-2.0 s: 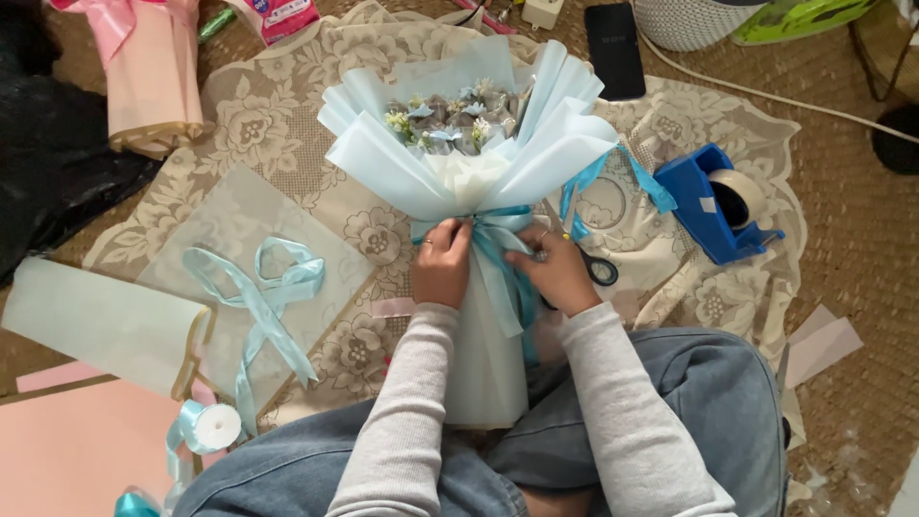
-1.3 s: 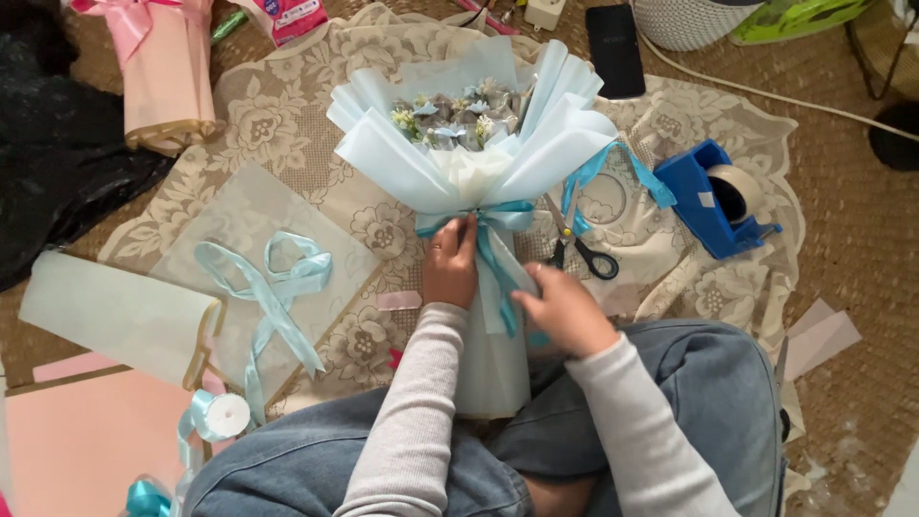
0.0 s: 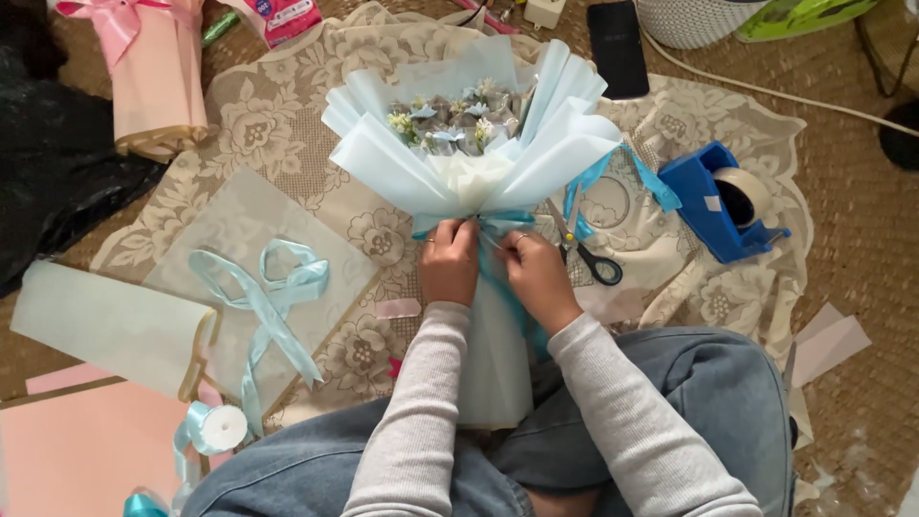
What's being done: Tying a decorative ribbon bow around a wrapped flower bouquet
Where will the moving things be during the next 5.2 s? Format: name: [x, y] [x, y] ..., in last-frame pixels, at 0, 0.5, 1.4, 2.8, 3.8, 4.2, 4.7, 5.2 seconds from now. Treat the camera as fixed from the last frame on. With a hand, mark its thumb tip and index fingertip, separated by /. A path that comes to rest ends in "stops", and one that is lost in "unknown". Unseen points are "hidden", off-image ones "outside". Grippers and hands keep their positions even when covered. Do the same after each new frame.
left hand: [474, 227]/[474, 225] [472, 226]/[472, 230] [434, 216]/[421, 213] [460, 252]/[450, 240] [478, 250]/[468, 248] [473, 310]/[470, 310] [466, 240]/[460, 230] [459, 239]/[462, 240]
right hand: [498, 251]/[499, 252] [520, 252]/[524, 257] [476, 251]/[467, 231] [495, 253]/[478, 234] [495, 247]/[480, 233] [495, 247]/[478, 234] [491, 242]/[478, 227] [479, 226]/[475, 222]

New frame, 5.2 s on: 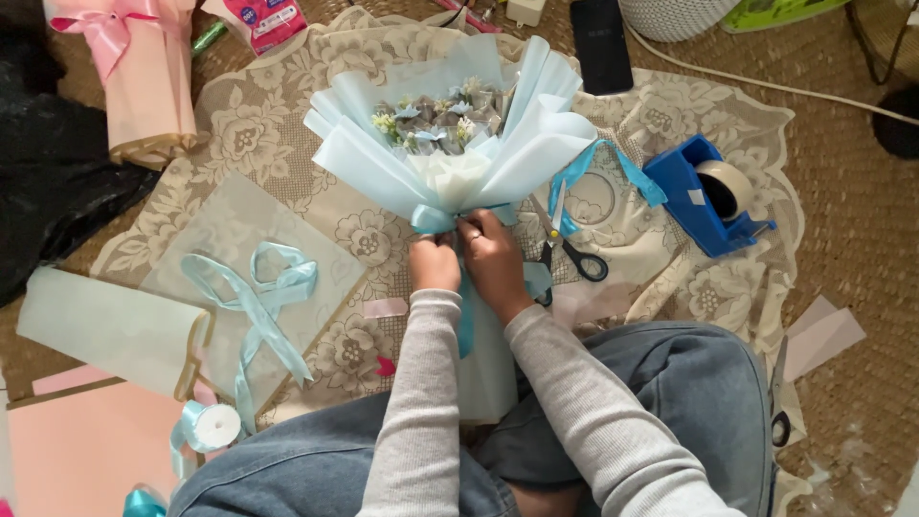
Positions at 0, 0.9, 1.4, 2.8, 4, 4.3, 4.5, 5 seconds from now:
left hand: [445, 238]/[448, 239] [404, 232]/[414, 188] [409, 218]/[404, 194] [438, 237]/[455, 220] [414, 236]/[413, 235] [416, 227]/[410, 237] [388, 226]/[383, 204] [443, 272]/[436, 275]
right hand: [460, 224]/[455, 221] [457, 230]/[448, 222] [456, 254]/[450, 217] [504, 251]/[503, 245] [460, 252]/[441, 224] stops

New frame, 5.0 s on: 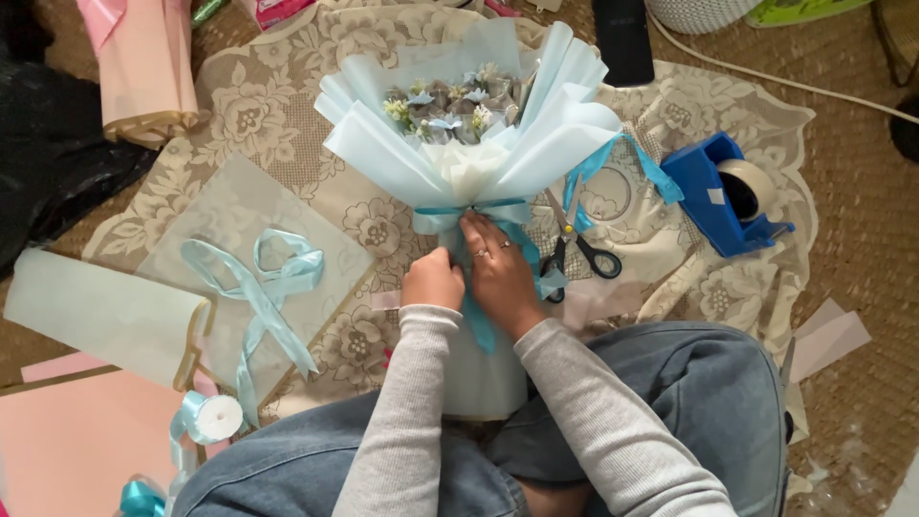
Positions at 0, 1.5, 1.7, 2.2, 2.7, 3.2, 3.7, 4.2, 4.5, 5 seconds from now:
left hand: [456, 268]/[448, 271] [455, 261]/[447, 270] [451, 265]/[443, 273] [445, 273]/[436, 277] [467, 246]/[476, 220] [462, 247]/[475, 215] [462, 245]/[474, 214] [461, 248]/[475, 220] [475, 250]/[477, 220] [475, 253]/[478, 219]
right hand: [478, 251]/[461, 220] [471, 221]/[463, 215] [471, 220]/[463, 215] [469, 220]/[464, 217] [485, 227]/[488, 214] [515, 212]/[524, 205] [506, 205]/[528, 191] [480, 214]/[480, 208] stops

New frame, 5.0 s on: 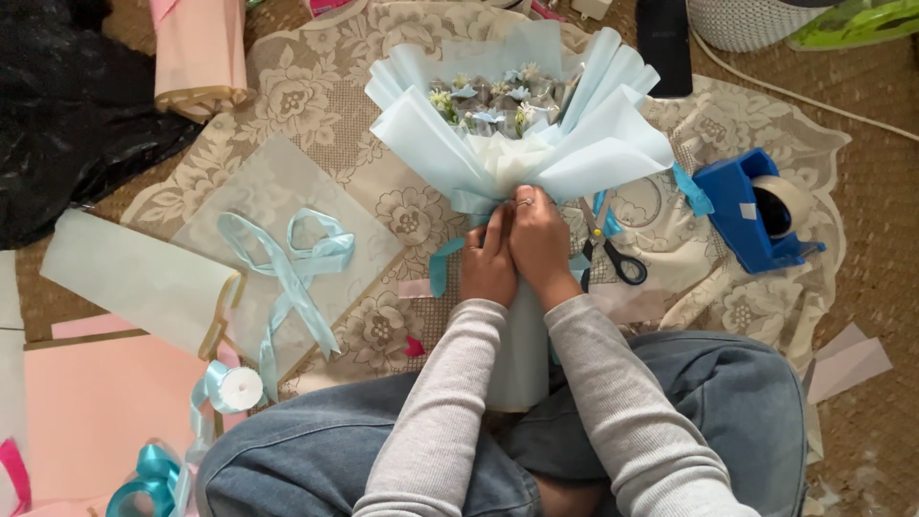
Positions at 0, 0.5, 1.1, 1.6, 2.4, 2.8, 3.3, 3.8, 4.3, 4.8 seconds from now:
left hand: [506, 245]/[513, 212] [502, 243]/[509, 211] [502, 237]/[512, 205] [499, 204]/[508, 202] [517, 206]/[506, 202] [518, 201]/[506, 197] stops
right hand: [511, 202]/[516, 200] [507, 201]/[514, 194] [552, 171]/[551, 172] [536, 243]/[535, 242] [536, 239]/[535, 236] [526, 218]/[527, 212] [528, 210]/[529, 204] [511, 220]/[513, 216] [518, 221]/[514, 220] [518, 243]/[521, 242]

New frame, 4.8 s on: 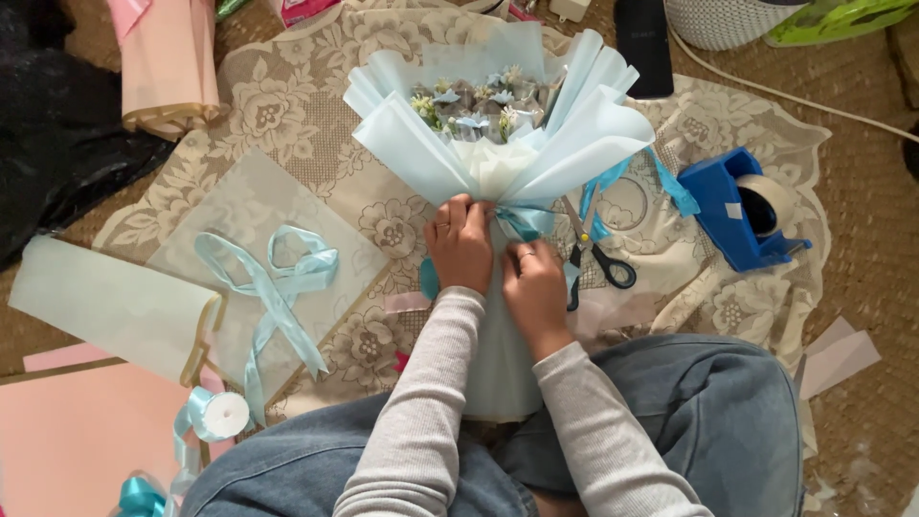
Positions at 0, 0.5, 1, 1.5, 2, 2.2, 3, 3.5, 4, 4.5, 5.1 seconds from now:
right hand: [506, 253]/[508, 252] [514, 242]/[509, 238] [507, 236]/[508, 229] [501, 256]/[499, 242] [510, 228]/[513, 214] [509, 230]/[515, 220] [511, 219]/[514, 213] [508, 217]/[511, 216] [510, 218]/[513, 221] stops

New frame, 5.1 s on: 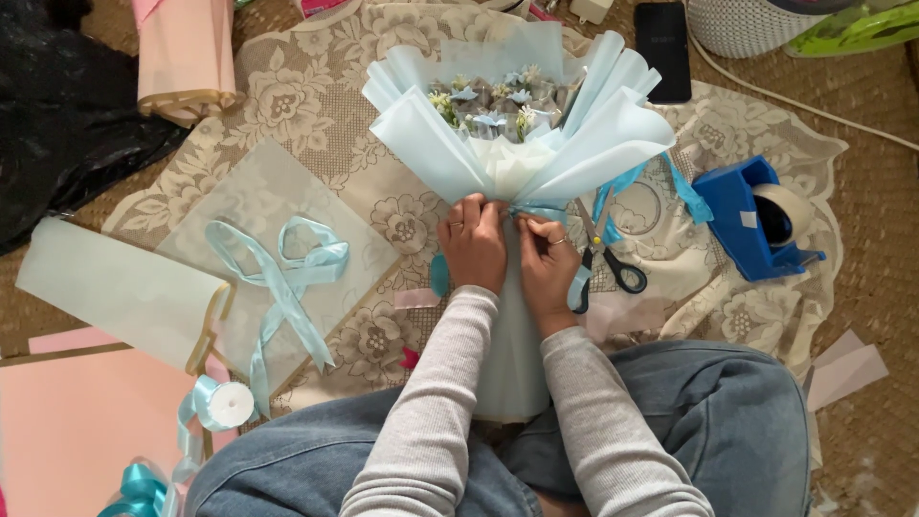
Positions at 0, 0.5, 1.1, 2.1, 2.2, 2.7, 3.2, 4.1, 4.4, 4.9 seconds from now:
left hand: [509, 208]/[500, 211] [504, 207]/[500, 213] [497, 203]/[498, 210] [461, 195]/[450, 204] [475, 206]/[452, 206] [498, 216]/[509, 201] [498, 223]/[511, 213] stops
right hand: [523, 219]/[525, 223] [523, 216]/[522, 217] [512, 209]/[513, 204] [512, 211]/[512, 212] [513, 212]/[512, 212] [516, 210]/[516, 215] [519, 212]/[519, 216] [518, 215]/[519, 214] [513, 221]/[513, 218] [513, 205]/[511, 205]

